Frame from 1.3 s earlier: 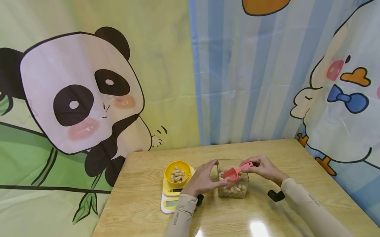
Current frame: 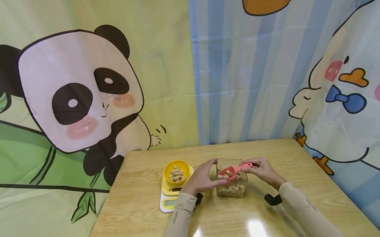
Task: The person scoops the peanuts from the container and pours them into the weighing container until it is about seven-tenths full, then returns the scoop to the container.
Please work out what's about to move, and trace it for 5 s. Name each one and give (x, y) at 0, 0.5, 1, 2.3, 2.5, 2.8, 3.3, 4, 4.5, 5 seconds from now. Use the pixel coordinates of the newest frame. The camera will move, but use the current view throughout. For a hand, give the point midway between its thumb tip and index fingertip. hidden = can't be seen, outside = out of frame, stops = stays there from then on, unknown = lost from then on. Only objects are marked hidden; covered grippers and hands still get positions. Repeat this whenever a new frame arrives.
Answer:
pink plastic scoop: (232, 172) (232, 171) (232, 170) (232, 155) (230, 153) (227, 148) (221, 141) (205, 139) (197, 145) (192, 153)
scoopful of peanuts: (224, 175) (225, 174) (224, 172) (225, 157) (223, 154) (220, 149) (214, 143) (198, 141) (191, 147) (187, 156)
left hand: (221, 170) (220, 170) (220, 170) (199, 165) (194, 165) (185, 166) (177, 168) (173, 170) stops
right hand: (241, 168) (242, 167) (244, 166) (244, 153) (242, 150) (239, 145) (233, 139) (215, 136) (207, 141) (201, 148)

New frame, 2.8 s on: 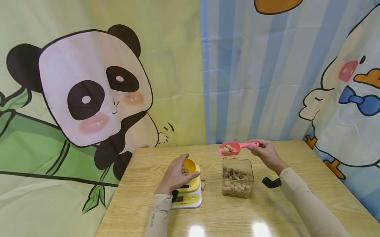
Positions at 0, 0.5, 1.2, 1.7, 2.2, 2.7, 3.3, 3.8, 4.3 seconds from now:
pink plastic scoop: (234, 147) (228, 141) (212, 138) (204, 144) (199, 152) (197, 158) (197, 157) (207, 151) (228, 151)
scoopful of peanuts: (227, 149) (221, 142) (205, 140) (198, 146) (193, 154) (186, 169) stops
left hand: (192, 164) (184, 166) (179, 167) stops
right hand: (247, 145) (240, 139) (223, 135) (214, 140) (208, 147) (203, 153) (204, 152) (217, 146) (241, 147)

